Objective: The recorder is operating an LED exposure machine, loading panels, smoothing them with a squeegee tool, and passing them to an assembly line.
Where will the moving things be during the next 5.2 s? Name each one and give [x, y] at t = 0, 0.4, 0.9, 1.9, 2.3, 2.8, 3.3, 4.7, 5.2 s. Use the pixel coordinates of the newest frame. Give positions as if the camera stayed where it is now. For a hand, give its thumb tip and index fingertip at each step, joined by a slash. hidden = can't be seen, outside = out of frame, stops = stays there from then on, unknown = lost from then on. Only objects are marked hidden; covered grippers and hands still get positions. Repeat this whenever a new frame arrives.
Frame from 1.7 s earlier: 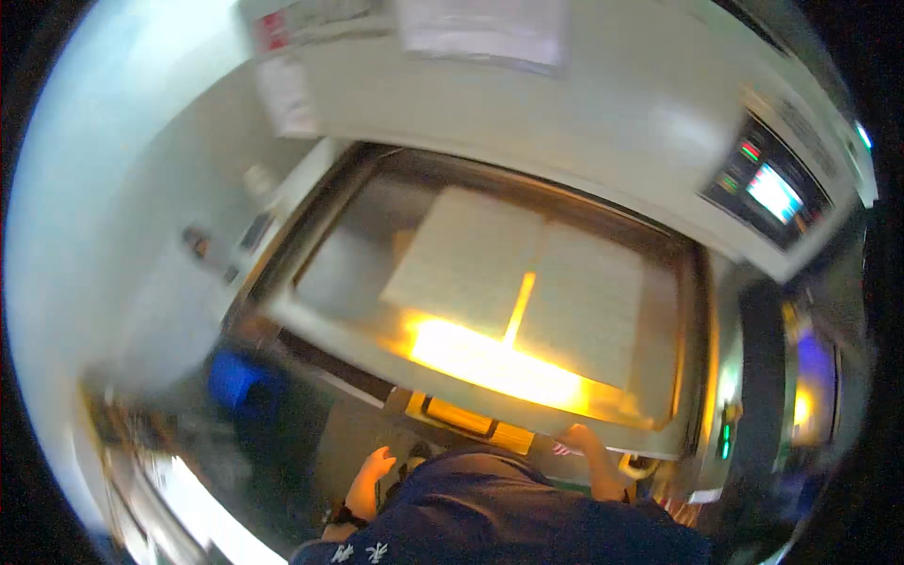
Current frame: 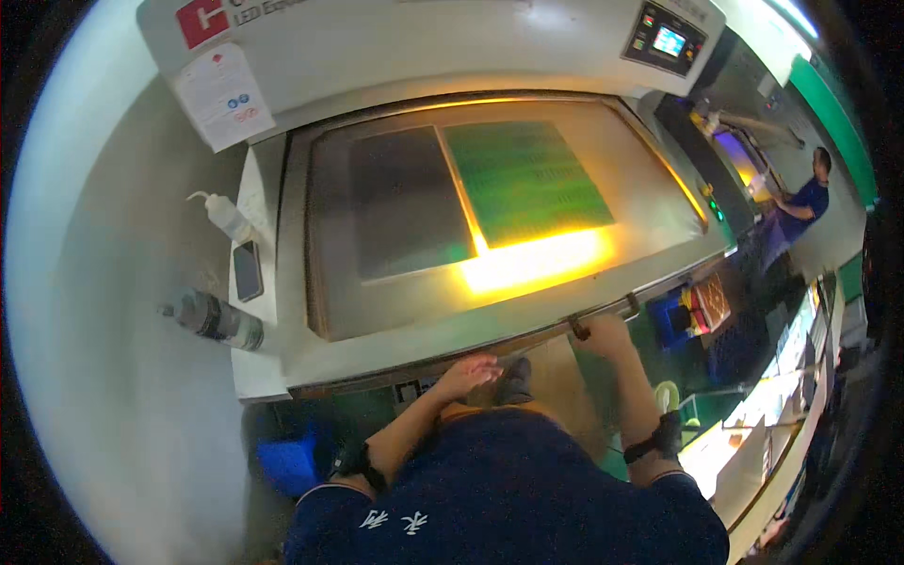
exposure frame lid with black handle (upper tray): [487, 219] [514, 203] [520, 79] stops
large dark panel: [407, 202] [407, 202] [407, 202] [416, 223] [554, 321] [603, 484] [470, 559] outside outside
green circuit panel: [530, 181] [530, 181] [530, 181] [562, 206] [550, 275] [634, 466] [562, 555] hidden outside
green circuit panel, half slotted: hidden hidden hidden hidden hidden outside outside outside [692, 355]
left hand: [490, 375]/[496, 358] [526, 358]/[521, 264] [495, 243]/[466, 195] [368, 282]/[359, 270] [456, 353]/[457, 353] [510, 426]/[525, 419] [568, 529]/[567, 526] [667, 550]/[658, 554] [629, 341]/[630, 340]
right hand: [572, 343]/[588, 333] [643, 280]/[662, 257] [606, 249]/[613, 236] [617, 275]/[624, 274] [570, 384]/[561, 390] [556, 549]/[543, 548] outside outside [465, 555]/[457, 539]

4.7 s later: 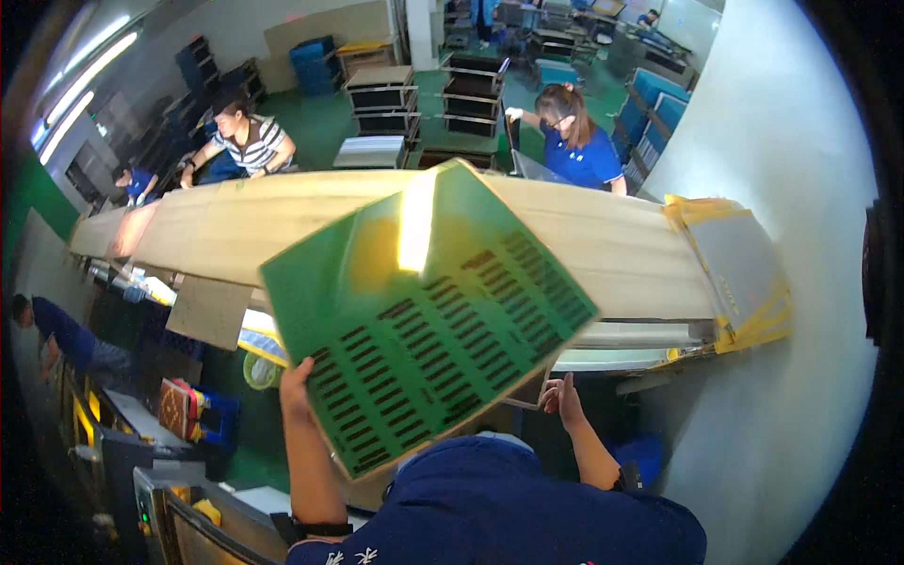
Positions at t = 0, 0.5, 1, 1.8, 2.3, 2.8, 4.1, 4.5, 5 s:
green circuit panel, half slotted: [424, 314] [233, 520] outside hidden hidden outside stops
yellow squeegee: hidden hidden hidden hidden hidden hidden hidden [297, 471] [206, 494]
left hand: [307, 358]/[319, 348] outside outside unknown
right hand: [568, 373]/[543, 387] [515, 406]/[515, 421] [487, 409]/[494, 411] unknown

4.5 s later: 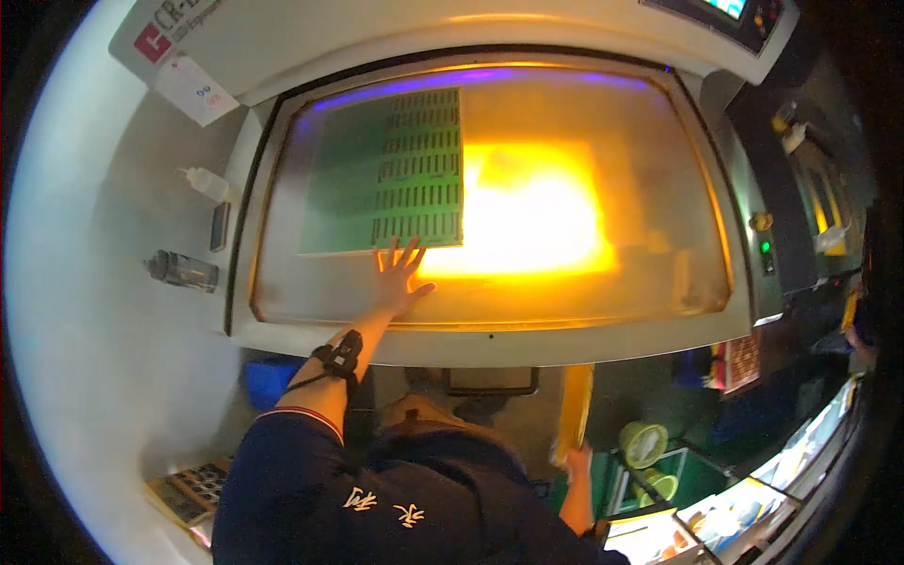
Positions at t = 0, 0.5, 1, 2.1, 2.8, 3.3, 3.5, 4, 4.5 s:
yellow squeegee: [573, 410] [677, 366] [382, 333] [373, 156] [418, 303] [442, 102] [468, 90] [452, 314] [513, 413]
left hand: [427, 286]/[415, 246] [437, 279]/[419, 240] [319, 347]/[338, 310] [312, 168]/[331, 140] [348, 304]/[370, 272] [380, 110]/[396, 94] [399, 102]/[415, 86] [380, 310]/[394, 275] [445, 434]/[473, 406]
right hand: [567, 442]/[569, 433] [651, 446]/[657, 435] [437, 333]/[423, 311] [422, 147]/[396, 127] [489, 293]/[463, 268] [492, 100]/[467, 82] [507, 96]/[489, 75] [517, 295]/[494, 274] [589, 414]/[569, 400]

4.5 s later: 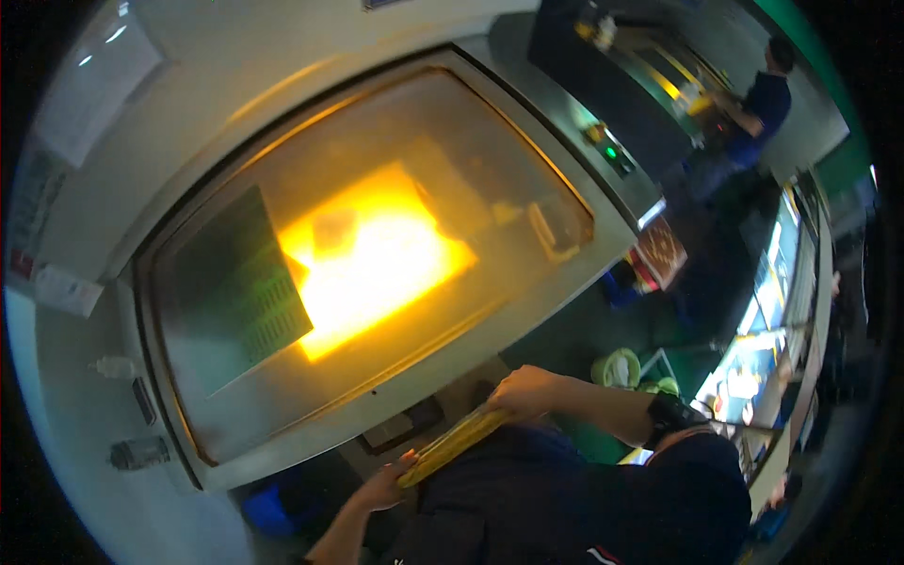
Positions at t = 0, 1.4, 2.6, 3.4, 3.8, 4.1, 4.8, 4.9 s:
exposure frame lid with black handle (lower tray): hidden hidden hidden hidden [303, 219] [327, 221] [366, 257] [370, 239]
yellow squeegee: [455, 441] hidden hidden [406, 343] stops
left hand: [406, 488]/[415, 454] [320, 458]/[295, 454] [253, 385]/[268, 385] [284, 391]/[295, 385] [343, 349]/[332, 333] [362, 323]/[346, 303] [383, 412]/[354, 425] [361, 403]/[334, 416]
right hand: [514, 411]/[489, 409] [482, 282]/[487, 248] [377, 384]/[369, 365] [498, 437]/[510, 436] [471, 365]/[473, 353] [475, 365]/[471, 352] [447, 359]/[442, 349] [451, 294]/[455, 271]

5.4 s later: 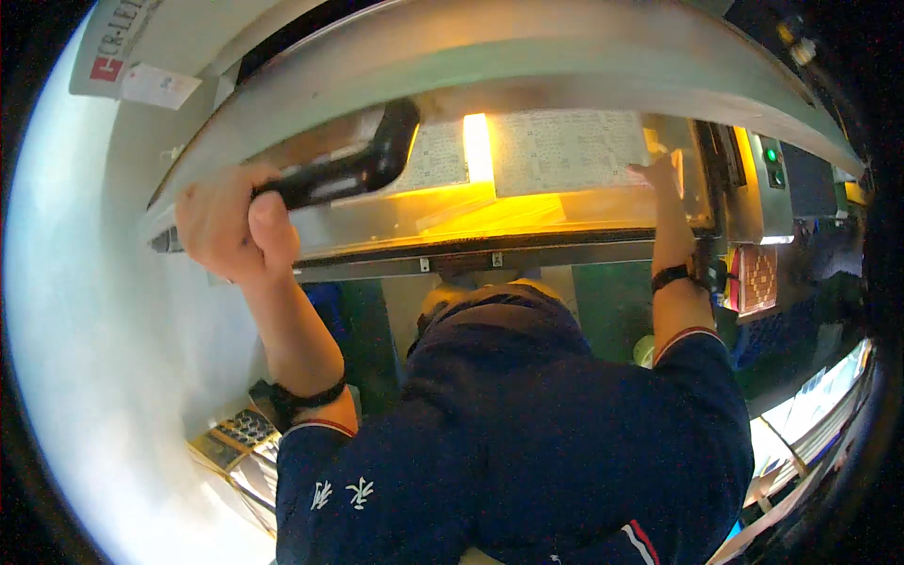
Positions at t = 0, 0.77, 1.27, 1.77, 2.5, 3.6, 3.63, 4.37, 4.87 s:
exposure frame lid with black handle (lower tray): [480, 64] [314, 60] outside outside outside outside outside outside [323, 57]
white patterned panel: [424, 158] [424, 158] [353, 148] [402, 193] [605, 538] [602, 542] [602, 542] hidden hidden
white patterned panel: [568, 151] [557, 82] [358, 145] [392, 196] [602, 543] [602, 542] [602, 542] hidden hidden
narrow dark glossy panel: hidden hidden hidden hidden outside outside outside [392, 165] [345, 132]
left hand: [261, 185]/[272, 172] [290, 202]/[288, 188] [355, 179]/[353, 176] [369, 215]/[368, 220] [500, 287]/[499, 288] [457, 307]/[460, 307] [455, 313]/[459, 313] [356, 238]/[352, 209] [356, 205]/[351, 176]
right hand: [630, 171]/[661, 158] [679, 177]/[682, 171] [499, 150]/[522, 151] [501, 256]/[506, 263] [570, 490]/[568, 485] [393, 555]/[399, 549] [400, 555]/[402, 549] [442, 250]/[442, 249] [295, 83]/[232, 39]

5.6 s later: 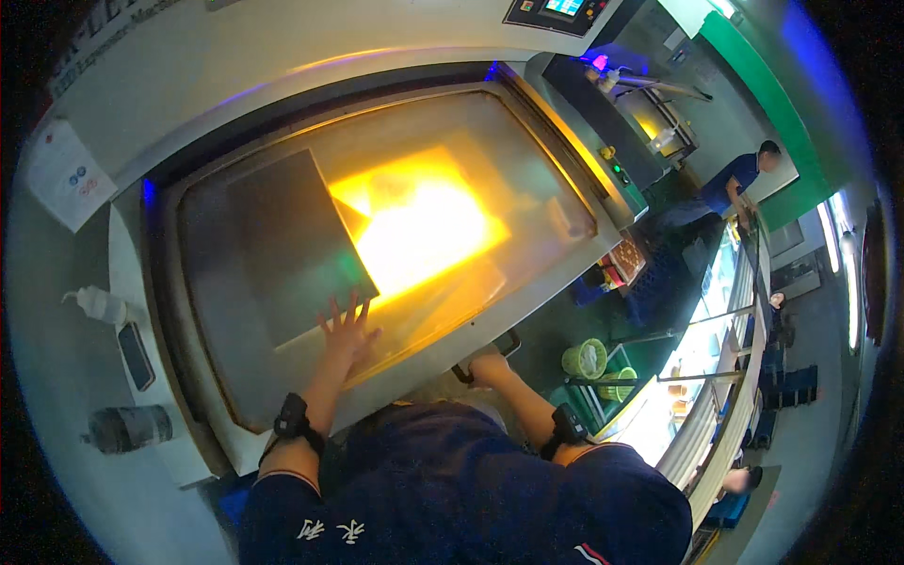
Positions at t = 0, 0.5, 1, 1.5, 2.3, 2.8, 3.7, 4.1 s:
yellow squeegee: [431, 314] [431, 314] [431, 314] [431, 314] [464, 341] [486, 359] [331, 325] [266, 197]
left hand: [381, 329]/[364, 300] [384, 339]/[340, 316] [429, 338]/[363, 328] [424, 341]/[376, 331] unknown
right hand: [472, 387]/[477, 377] [540, 109]/[541, 92] [543, 25]/[548, 6] [535, 67]/[537, 55] [479, 337]/[475, 327] [522, 360]/[512, 354] [387, 299]/[360, 287] [314, 180]/[289, 169]

